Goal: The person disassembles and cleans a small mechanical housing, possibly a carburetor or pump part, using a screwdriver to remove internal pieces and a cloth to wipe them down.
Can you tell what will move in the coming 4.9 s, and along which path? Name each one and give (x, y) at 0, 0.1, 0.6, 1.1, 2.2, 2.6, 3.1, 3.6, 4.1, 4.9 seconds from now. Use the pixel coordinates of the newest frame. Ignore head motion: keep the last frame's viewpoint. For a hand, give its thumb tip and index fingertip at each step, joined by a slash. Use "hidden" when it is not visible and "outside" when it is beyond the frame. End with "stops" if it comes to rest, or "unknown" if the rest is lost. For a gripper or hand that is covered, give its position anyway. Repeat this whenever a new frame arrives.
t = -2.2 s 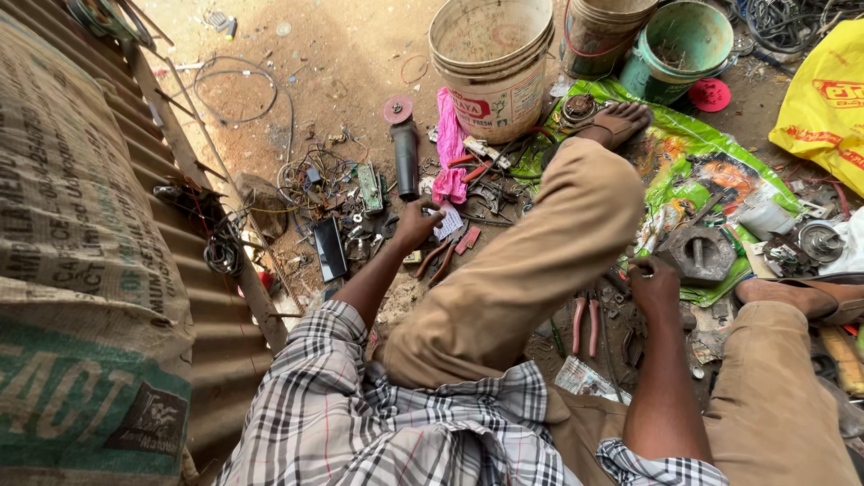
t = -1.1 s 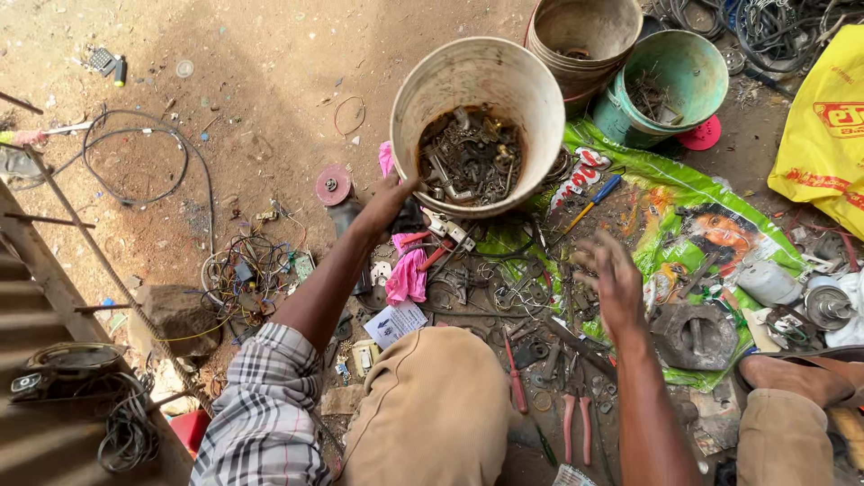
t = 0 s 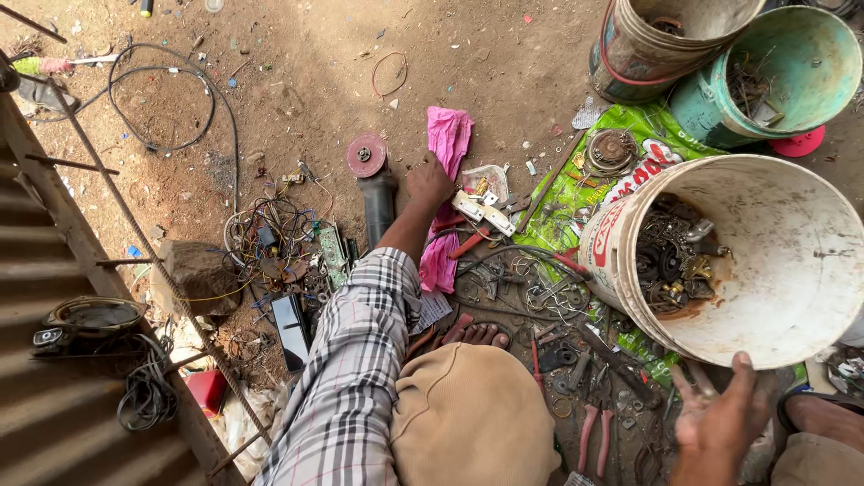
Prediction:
white plastic bucket: (722, 259) (803, 349) stops
pink plastic bag: (444, 196) (442, 196) (430, 198) (403, 209) (374, 221) (357, 185) (697, 257) (780, 334) (742, 342) outside
black magnet block: hidden hidden hidden hidden hidden (328, 193) (615, 249) (683, 287) (689, 306) hidden
left hand: (458, 179)/(425, 156) (445, 176)/(426, 155) (419, 183)/(414, 162) (387, 197)/(392, 181) (357, 206)/(361, 195) (335, 157)/(339, 145) (682, 221)/(712, 206) (766, 275)/(756, 283) (784, 306)/(769, 268) (506, 406)/(511, 391)
right hand: (730, 358)/(722, 342) (688, 372)/(743, 369) (445, 292)/(419, 262) (435, 294)/(432, 277) (435, 285)/(432, 274) (451, 312)/(448, 296) (670, 285)/(742, 219) (791, 329)/(802, 278) (752, 330)/(742, 287) outside

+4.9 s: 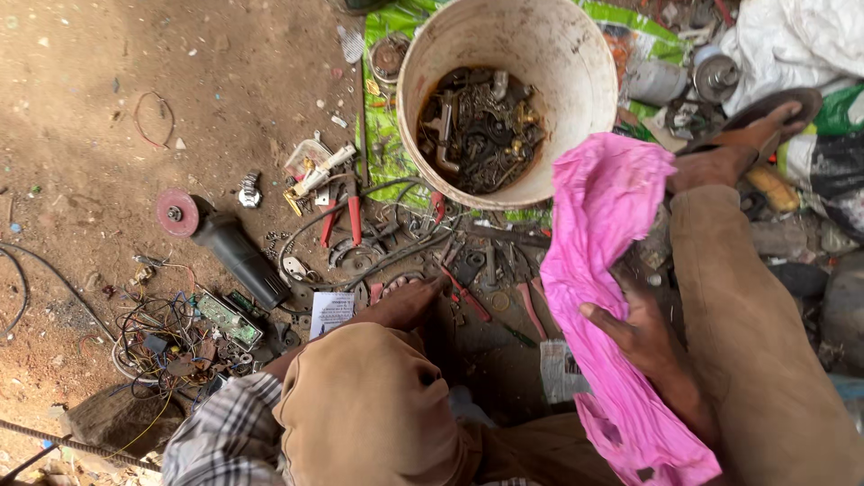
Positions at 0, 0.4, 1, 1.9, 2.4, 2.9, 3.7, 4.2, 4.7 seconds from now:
pink plastic bag: (601, 297) (517, 310) (544, 288) (532, 302) (532, 296) (525, 292) (526, 294) (521, 293) (511, 286)
clump of small metal scraps: hidden hidden (527, 283) (527, 294) (525, 293) (519, 291) (517, 293) (514, 294) (503, 286)
tiny metal piece: hidden hidden hidden hidden (547, 288) (592, 286) (575, 287) (586, 272) hidden
left hand: (432, 312)/(433, 298) (498, 304)/(502, 253) (527, 296)/(527, 235) (490, 304)/(503, 297) (485, 298)/(494, 294) (481, 294)/(493, 292) (478, 295)/(487, 289) (478, 296)/(492, 289) (469, 290)/(471, 291)
right hand: (580, 302)/(591, 258) (504, 312)/(515, 270) (563, 301)/(561, 285) (524, 305)/(531, 287) (558, 294)/(557, 286) (586, 295)/(606, 279) (576, 301)/(583, 269) (588, 281)/(589, 259) outside

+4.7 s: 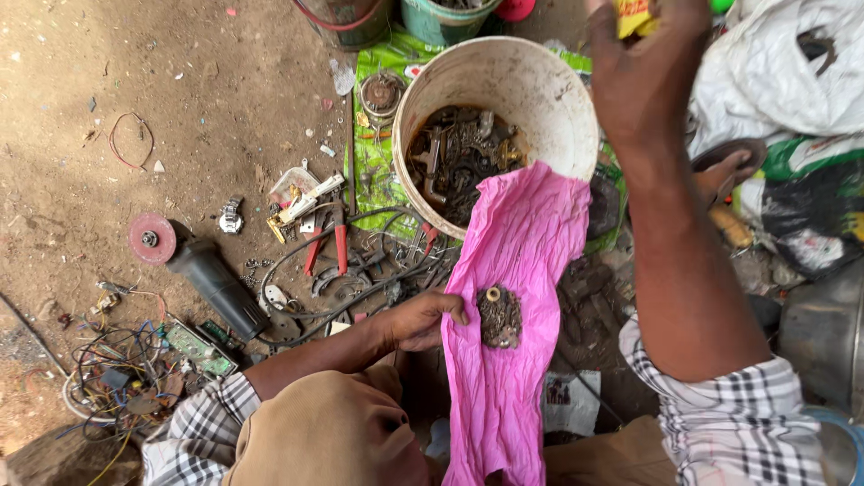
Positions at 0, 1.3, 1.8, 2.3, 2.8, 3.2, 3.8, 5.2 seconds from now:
pink plastic bag: (506, 317) (501, 304) (501, 313) (501, 312) (502, 315) (503, 314) (502, 315) (583, 330)
left hand: (463, 319)/(465, 321) (446, 280)/(493, 285) (447, 283)/(496, 287) (447, 282)/(494, 283) (449, 283)/(496, 286) (450, 282)/(492, 289) (448, 283)/(493, 286) (447, 408)/(430, 338)
right hand: (589, 8)/outside (521, 362)/(493, 343) (547, 359)/(518, 337) (551, 337)/(539, 310) (546, 332)/(534, 311) (531, 326)/(529, 317) (531, 324)/(551, 312) (578, 358)/(593, 328)

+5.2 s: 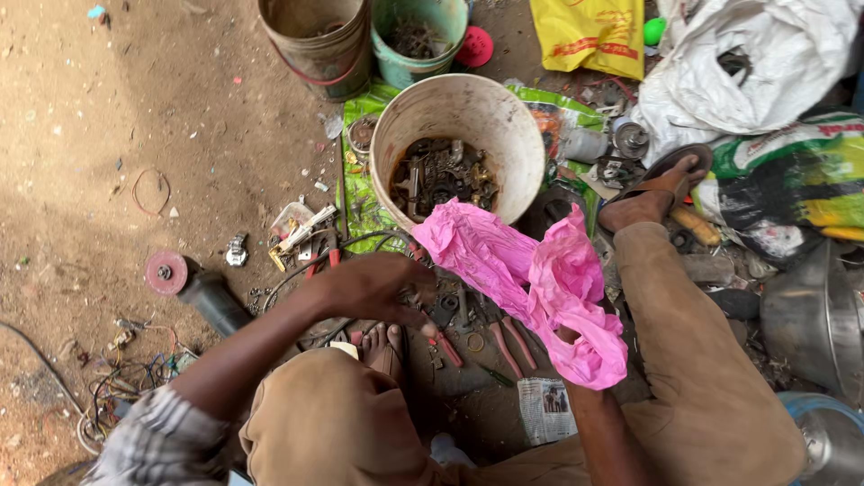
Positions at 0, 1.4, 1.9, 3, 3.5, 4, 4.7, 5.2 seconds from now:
pink plastic bag: (540, 281) (623, 310) (546, 301) (534, 311) (513, 286) (522, 280) (499, 315) (531, 303)
left hand: (423, 339)/(413, 300) (525, 295)/(532, 273) (497, 278)/(508, 267) (565, 323)/(568, 245) (518, 250)/(479, 191) (509, 283)/(511, 274) (517, 288)/(528, 288) (536, 347)/(539, 334)
right hand: (539, 305)/(549, 279) (711, 286)/(763, 247) (594, 332)/(597, 323) (534, 325)/(537, 348) (600, 346)/(654, 313) (559, 301)/(545, 297) (494, 351)/(498, 335) (552, 303)/(541, 284)

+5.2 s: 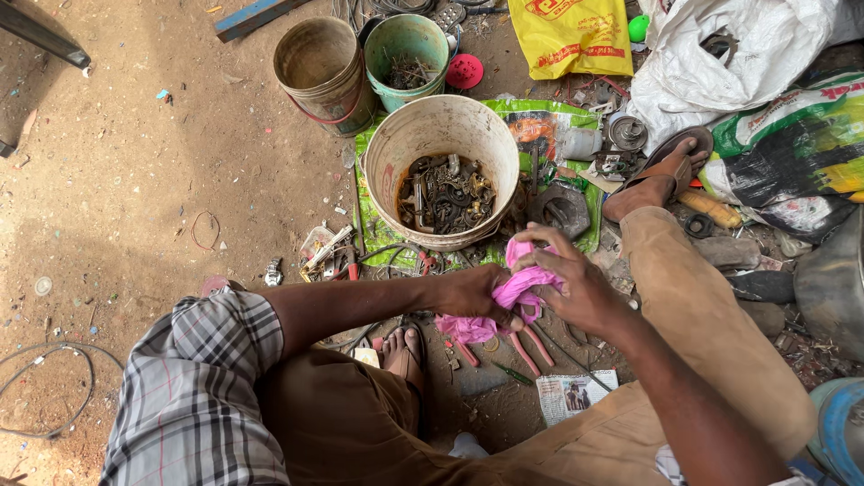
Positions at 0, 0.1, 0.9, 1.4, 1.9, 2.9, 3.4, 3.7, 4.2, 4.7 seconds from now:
pink plastic bag: (510, 290) (506, 291) (506, 288) (504, 257) (485, 275) (502, 262) (522, 264) (526, 263) (526, 241) (192, 170)
left hand: (518, 332)/(524, 322) (515, 326)/(523, 318) (494, 289)/(520, 250) (504, 253)/(506, 235) (508, 265)/(513, 269) (507, 265)/(522, 234) (505, 267)/(496, 252) (518, 280)/(490, 304) (515, 285)/(488, 292) (377, 158)/(343, 139)
right hand: (531, 288)/(517, 271) (521, 288)/(513, 262) (511, 276)/(506, 270) (483, 284)/(518, 230) (519, 270)/(519, 234) (545, 261)/(534, 233) (562, 220)/(548, 239) (547, 210)/(557, 242) (562, 173)/(561, 171) (529, 159)/(533, 154)

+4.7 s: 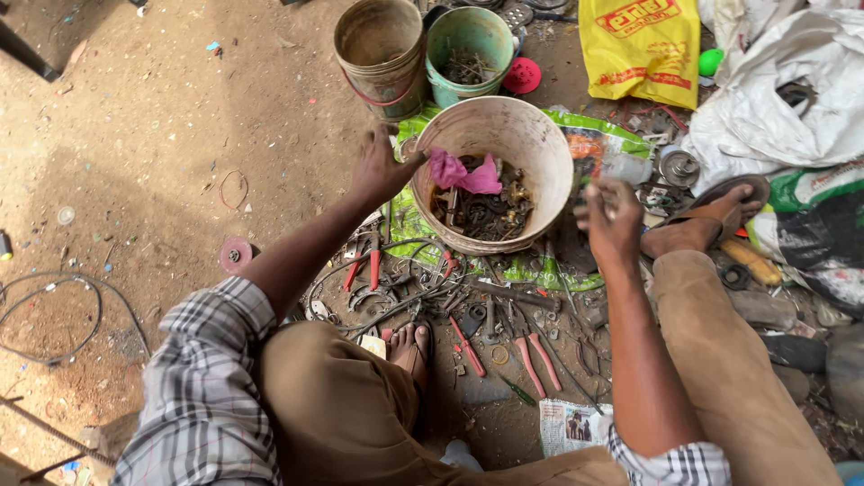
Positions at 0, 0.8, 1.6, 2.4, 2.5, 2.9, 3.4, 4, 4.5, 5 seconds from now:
white plastic bucket: (491, 174) (377, 150) (246, 131) (266, 190) stops
left hand: (429, 154)/(398, 127) (322, 191)/(330, 190) (229, 152)/(250, 151) (394, 214)/(396, 205) (391, 213)/(396, 205) (379, 250)/(377, 251) (290, 391)/(289, 395) (316, 428)/(309, 428) (335, 347)/(330, 342) (355, 335)/(350, 330)
right hand: (588, 186)/(592, 181) (596, 231)/(594, 230) (570, 240)/(569, 238) (541, 264)/(539, 261) (541, 266)/(538, 264) (536, 268)/(535, 267) (539, 293)/(541, 292) (528, 296)/(531, 296) (550, 311)/(551, 312) (550, 314)/(547, 311)

